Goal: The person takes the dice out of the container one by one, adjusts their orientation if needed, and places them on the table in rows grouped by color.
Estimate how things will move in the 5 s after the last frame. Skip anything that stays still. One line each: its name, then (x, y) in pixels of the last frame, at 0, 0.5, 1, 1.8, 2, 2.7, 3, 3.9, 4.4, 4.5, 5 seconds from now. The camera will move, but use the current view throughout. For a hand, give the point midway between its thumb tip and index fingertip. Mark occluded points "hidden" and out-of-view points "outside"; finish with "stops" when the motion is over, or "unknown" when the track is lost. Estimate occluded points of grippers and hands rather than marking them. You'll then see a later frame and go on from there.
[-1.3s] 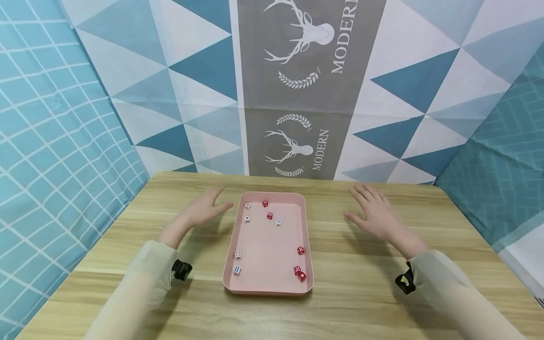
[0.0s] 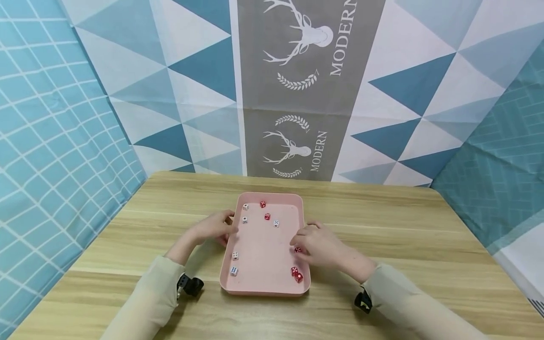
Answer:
red die: (298, 249) (298, 251) (300, 241) (304, 225) (310, 219) (331, 209) (336, 208) (343, 210) stops
right hand: (289, 253) (291, 257) (289, 253) (296, 226) (303, 221) (325, 213) (330, 213) (336, 215) stops

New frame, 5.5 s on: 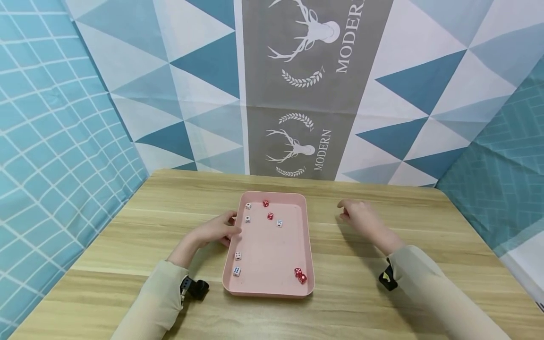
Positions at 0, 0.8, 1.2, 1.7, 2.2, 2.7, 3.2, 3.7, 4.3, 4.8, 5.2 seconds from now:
red die: (298, 272) (298, 272) (298, 272) (298, 272) (298, 270) (298, 268) (300, 256) (311, 239) (331, 229) (343, 224) (347, 222)
right hand: (336, 212) (308, 232) (296, 244) (292, 276) (293, 278) (294, 273) (293, 261) (305, 244) (326, 233) (338, 228) (342, 226)

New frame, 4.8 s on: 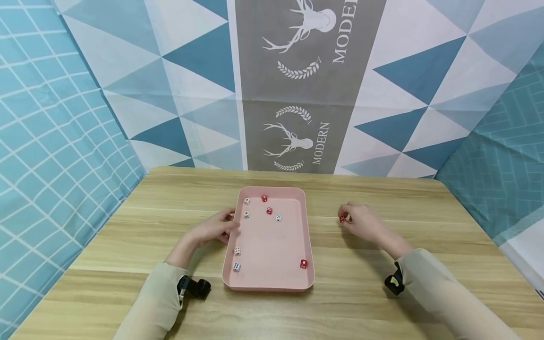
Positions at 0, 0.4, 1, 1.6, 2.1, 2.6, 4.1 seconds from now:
right hand: (337, 222) (342, 219) (343, 217) (344, 216) (332, 218) (313, 228) (297, 271)

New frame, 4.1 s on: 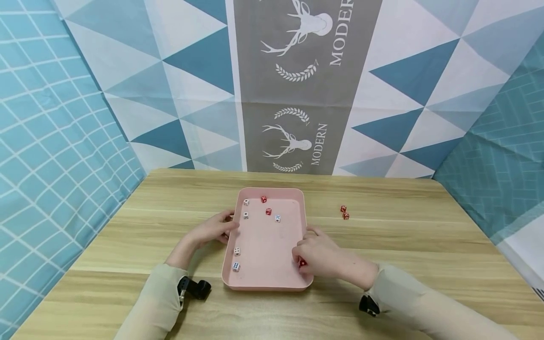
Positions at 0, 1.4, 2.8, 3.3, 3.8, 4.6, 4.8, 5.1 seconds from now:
red die: (302, 263) (316, 235) (350, 225) (352, 224) (349, 220) stops
right hand: (295, 271) (309, 241) (344, 230) (347, 228) (346, 224) (343, 225) (341, 223) (328, 219)

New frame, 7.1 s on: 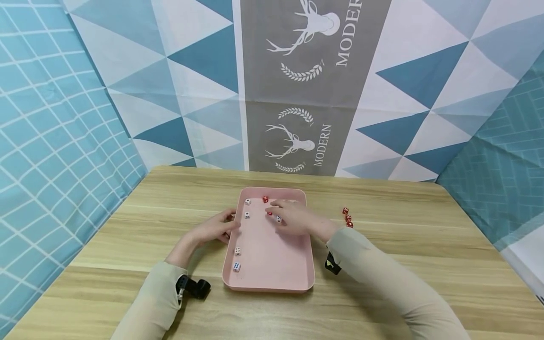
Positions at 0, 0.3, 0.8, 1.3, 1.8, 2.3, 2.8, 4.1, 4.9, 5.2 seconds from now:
red die: (269, 213) (271, 216) (275, 224) (288, 216) (306, 216) (322, 226) (340, 230) (352, 228) stops
right hand: (265, 220) (265, 221) (270, 230) (281, 222) (300, 223) (316, 232) (334, 236) (348, 235) (334, 217) (318, 210)

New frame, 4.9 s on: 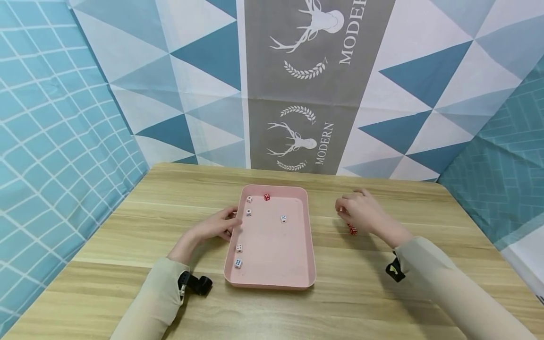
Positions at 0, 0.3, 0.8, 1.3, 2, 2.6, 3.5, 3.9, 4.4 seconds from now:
red die: (267, 196) (267, 196) (267, 196) (267, 196) (267, 196) (266, 204) (274, 199) (280, 198) (293, 201)
right hand: (335, 215) (319, 208) (295, 206) (275, 202) (265, 202) (266, 208) (266, 206) (273, 203) (286, 202)

